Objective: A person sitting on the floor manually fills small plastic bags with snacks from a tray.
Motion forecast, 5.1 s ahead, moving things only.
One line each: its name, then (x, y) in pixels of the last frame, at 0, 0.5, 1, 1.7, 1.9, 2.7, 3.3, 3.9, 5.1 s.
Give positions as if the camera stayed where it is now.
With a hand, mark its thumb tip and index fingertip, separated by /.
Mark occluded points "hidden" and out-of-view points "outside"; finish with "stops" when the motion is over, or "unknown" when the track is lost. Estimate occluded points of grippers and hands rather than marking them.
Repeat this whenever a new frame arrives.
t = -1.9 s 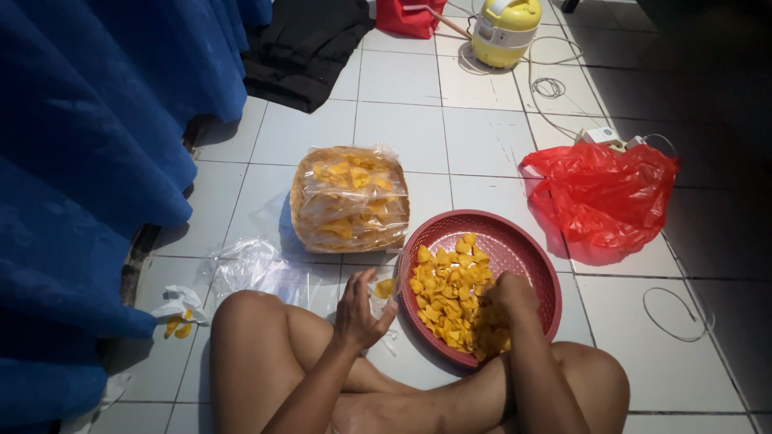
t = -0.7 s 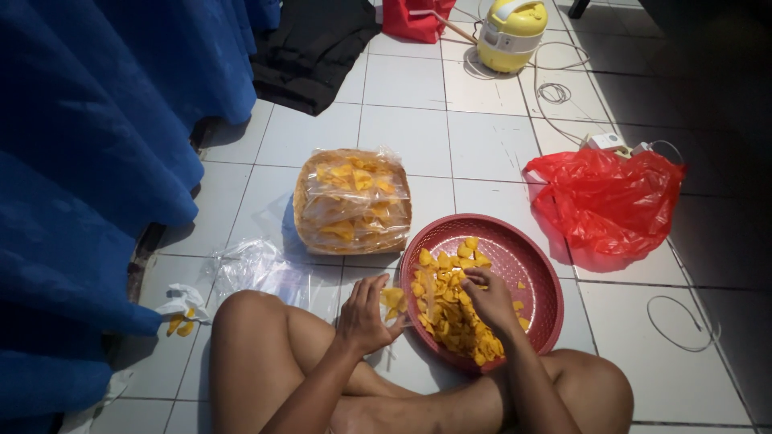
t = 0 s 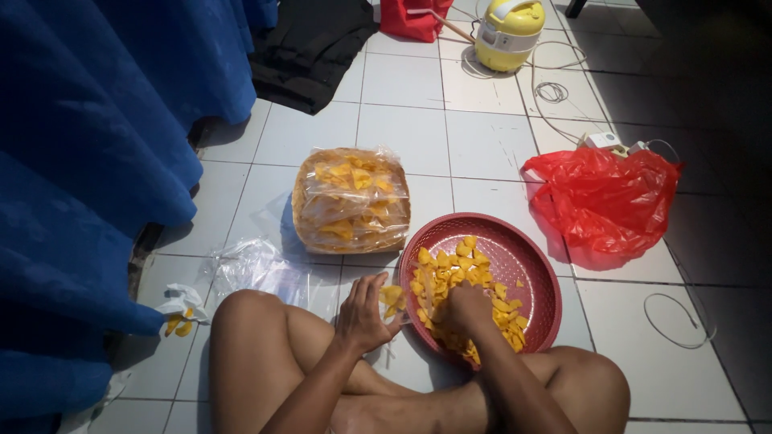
small clear plastic snack bag: (397, 297) (398, 299) (399, 301) (396, 298) (396, 298) (396, 297) (412, 299) (428, 292) (455, 310)
left hand: (400, 314)/(386, 275) (399, 319)/(387, 275) (404, 320)/(390, 277) (398, 316)/(384, 272) (398, 316)/(384, 273) (398, 314)/(385, 273) (408, 317)/(400, 277) (438, 311)/(411, 276) (461, 310)/(442, 282)
right hand: (443, 310)/(453, 301) (440, 283)/(441, 264) (427, 294)/(420, 277) (432, 308)/(444, 300) (439, 303)/(449, 293) (462, 301)/(476, 291) (467, 280)/(472, 280) (442, 292)/(442, 268) (478, 309)/(466, 294)

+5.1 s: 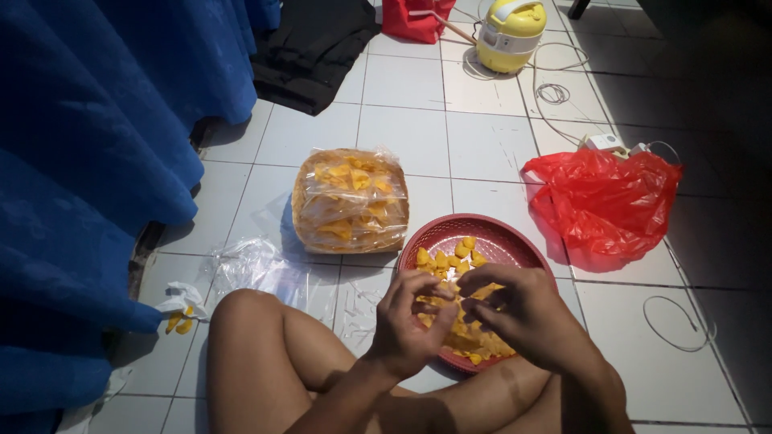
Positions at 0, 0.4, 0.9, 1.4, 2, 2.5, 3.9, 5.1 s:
small clear plastic snack bag: (449, 309) (453, 308) (435, 315) (433, 308) (430, 313) (424, 317) (417, 322) (413, 328)
left hand: (454, 309)/(436, 281) (433, 285)/(440, 284) (428, 289)/(439, 278) (424, 296)/(432, 284) (419, 299)/(426, 280) (415, 301)/(422, 282) (405, 307)/(417, 293) (402, 314)/(411, 313)
right hand: (471, 308)/(460, 293) (478, 285)/(479, 266) (448, 282)/(443, 278) (449, 278)/(445, 285) (441, 287)/(435, 282) (436, 279)/(436, 295) (424, 288)/(426, 302) (423, 298)/(423, 312)

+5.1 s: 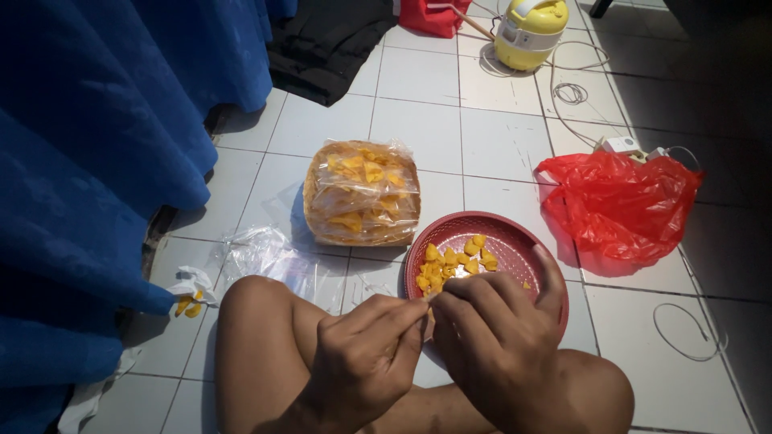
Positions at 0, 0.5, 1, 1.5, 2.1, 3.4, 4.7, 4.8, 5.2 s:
small clear plastic snack bag: (429, 325) (425, 339) (427, 335) (398, 313) (308, 272) (368, 305) (396, 297) (395, 296) (394, 290)
left hand: (419, 311)/(428, 310) (410, 312)/(416, 305) (415, 316)/(423, 301) (368, 289)/(374, 282) (281, 253)/(284, 251) (348, 259)/(357, 257) (335, 283)/(354, 288) (339, 292)/(357, 288) (360, 276)/(343, 267)
right hand: (441, 296)/(440, 310) (459, 295)/(456, 305) (431, 304)/(437, 307) (507, 275)/(501, 279) (404, 307)/(392, 295) (404, 299)/(399, 257) (457, 276)/(453, 276) (460, 280)/(451, 275) (431, 279)/(444, 273)

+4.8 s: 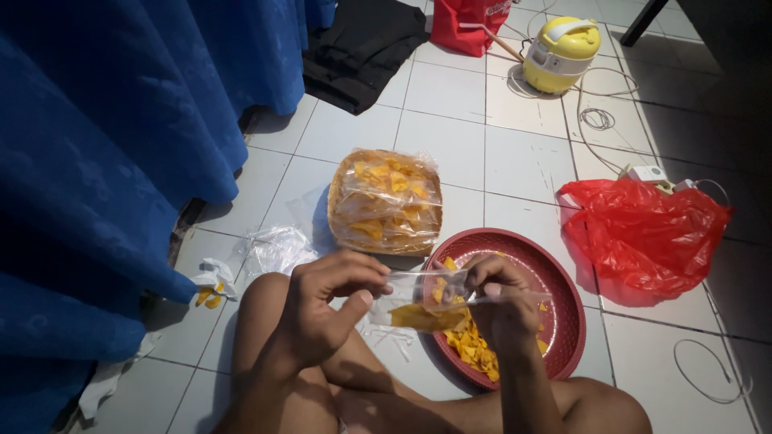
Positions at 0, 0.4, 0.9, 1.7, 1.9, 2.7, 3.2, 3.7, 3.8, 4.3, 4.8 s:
small clear plastic snack bag: (422, 301) (422, 295) (432, 304) (446, 286) (425, 302) (385, 183) (388, 177) (397, 171) (393, 169) stops
left hand: (369, 293)/(387, 291) (390, 279)/(374, 269) (434, 315)/(438, 287) (395, 338)/(383, 276) (415, 312)/(395, 249) (383, 203)/(385, 209) (366, 178)/(378, 172) (375, 155)/(382, 159) (379, 170)/(379, 171) (405, 258)/(401, 262) (389, 309)/(399, 303)
right hand: (485, 292)/(476, 287) (457, 289)/(470, 284) (444, 296)/(456, 292) (466, 284)/(473, 268) (443, 298)/(452, 273) (444, 291)/(453, 271) (448, 294)/(453, 281) (454, 292)/(457, 279) (453, 292)/(457, 280) (444, 286)/(434, 300) (429, 300)/(429, 304)

